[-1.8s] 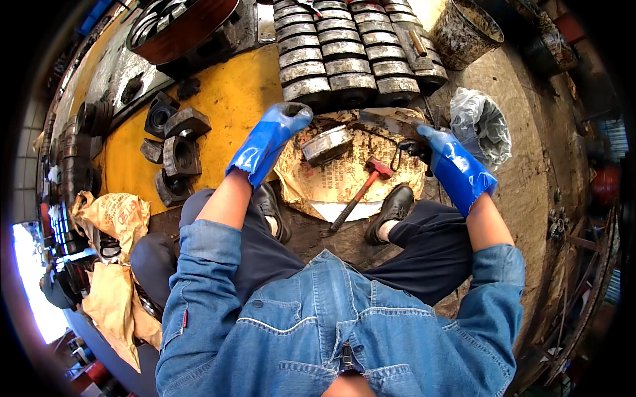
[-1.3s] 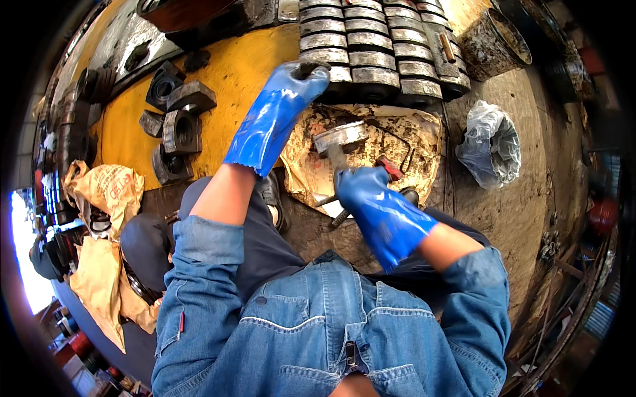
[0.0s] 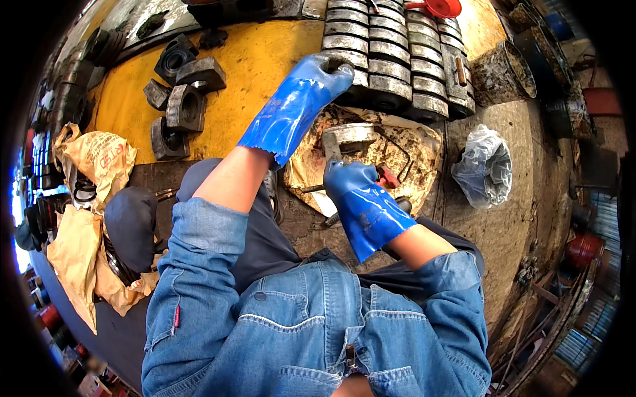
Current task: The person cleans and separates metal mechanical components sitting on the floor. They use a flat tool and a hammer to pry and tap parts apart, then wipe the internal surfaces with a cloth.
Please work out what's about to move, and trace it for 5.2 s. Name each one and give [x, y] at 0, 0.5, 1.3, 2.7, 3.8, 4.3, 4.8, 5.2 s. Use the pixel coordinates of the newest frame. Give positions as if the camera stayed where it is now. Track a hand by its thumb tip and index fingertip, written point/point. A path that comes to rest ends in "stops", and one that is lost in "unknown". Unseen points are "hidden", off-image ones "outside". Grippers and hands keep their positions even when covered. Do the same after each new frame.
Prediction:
flat metal scraper with T-handle: [332, 151] [388, 135] [398, 143] hidden [368, 113] [323, 105] [312, 114] [309, 117]
left hand: [349, 73]/[344, 71] [363, 89]/[353, 88] [345, 149]/[334, 167] [377, 144]/[374, 156] [360, 148]/[355, 135] [300, 101]/[297, 107] [297, 112]/[289, 116] [296, 120]/[288, 120]
right hand: [340, 196]/[340, 187] [396, 152]/[395, 146] [406, 149]/[406, 159] [389, 139]/[392, 149] [364, 135]/[355, 129] [394, 162]/[402, 169] [402, 177]/[407, 181] [407, 170]/[411, 174]

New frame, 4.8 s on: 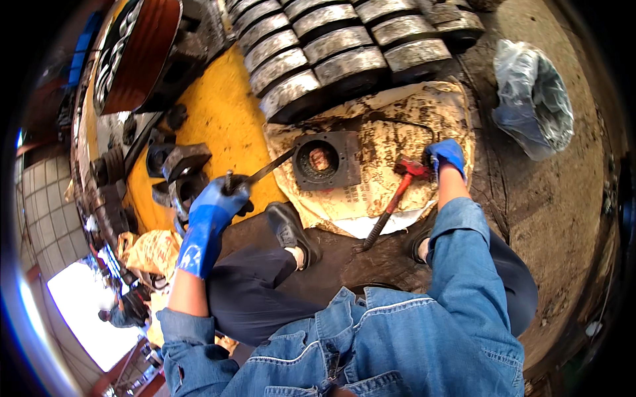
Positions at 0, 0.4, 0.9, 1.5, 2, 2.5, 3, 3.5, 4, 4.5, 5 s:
bent wire hook rod: [407, 123] [406, 119] [381, 151] [377, 168] [355, 161] [354, 165] [360, 162] [377, 145] [372, 145] [370, 140] [366, 140]
left hand: [246, 185]/[248, 186] [255, 186]/[253, 186] [253, 181]/[243, 181] [260, 182]/[248, 183] [256, 188]/[247, 186] [256, 186]/[248, 187] [254, 187]/[249, 185] [255, 180]/[248, 184] [253, 178]/[245, 183] [256, 183]/[248, 186] [256, 187]/[250, 185]
right hand: [430, 151]/[440, 150] [432, 139]/[441, 139] [408, 159]/[407, 160] [399, 172]/[395, 182] [367, 170]/[365, 173] [363, 174]/[362, 179] [369, 178]/[366, 181] [405, 155]/[401, 167] [395, 154]/[392, 167] [394, 146]/[390, 153] [389, 149]/[388, 154]

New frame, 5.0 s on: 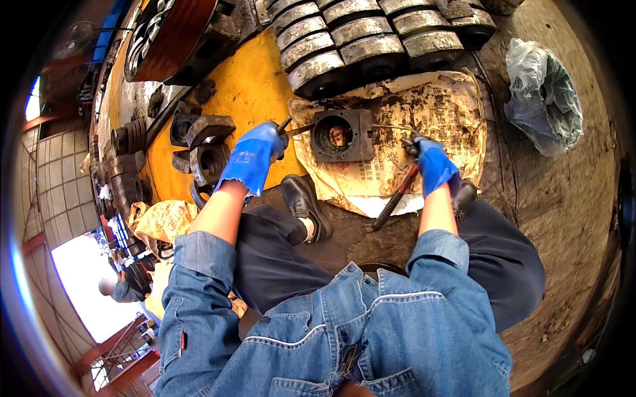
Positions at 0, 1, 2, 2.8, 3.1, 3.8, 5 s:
flat metal scraper with T-handle: [297, 131] [296, 131] [411, 148] [391, 141] [394, 140] [366, 178] [373, 149]
bent wire hook rod: [394, 126] [427, 111] [434, 106] stops
left hand: [284, 144]/[278, 142] [280, 140]/[272, 145] [331, 147]/[331, 128] [312, 139]/[309, 127] [308, 126]/[304, 113] [276, 105]/[267, 90] [270, 97]/[260, 77]
right hand: [415, 137]/[413, 141] [454, 121]/[460, 126] [409, 159]/[409, 165] [398, 152]/[398, 152] [404, 156]/[404, 157] [370, 210]/[375, 190] [373, 178]/[382, 165]

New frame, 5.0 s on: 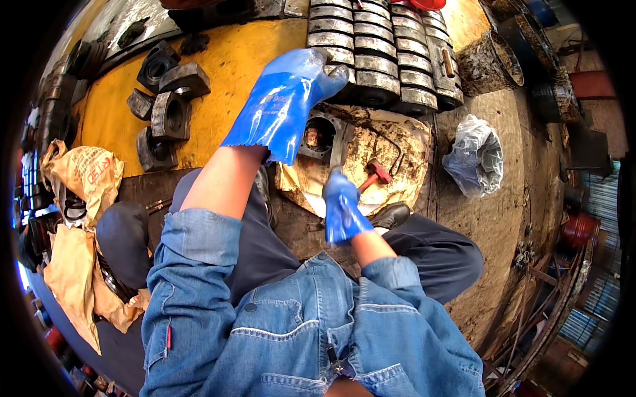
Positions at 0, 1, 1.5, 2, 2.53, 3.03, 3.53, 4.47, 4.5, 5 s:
flat metal scraper with T-handle: [337, 157] [331, 159] [307, 144] [347, 142] [358, 130] [468, 162] [457, 164] [346, 114] [349, 113] [358, 118]
left hand: [345, 78]/[326, 58] [320, 67]/[301, 52] [319, 42]/[304, 33] [290, 36]/[278, 32] [295, 48]/[283, 42] [288, 63]/[277, 58] [291, 65]/[281, 58] [289, 72]/[285, 68] [286, 73]/[284, 70] [295, 78]/[297, 70]
right hand: [332, 180]/[339, 172] [351, 185]/[346, 173] [320, 175]/[322, 155] [363, 166]/[361, 152] [366, 157]/[363, 143] [465, 176]/[460, 174] [452, 175]/[450, 173] [343, 122]/[354, 120] [342, 120]/[352, 118] [355, 124]/[365, 131]

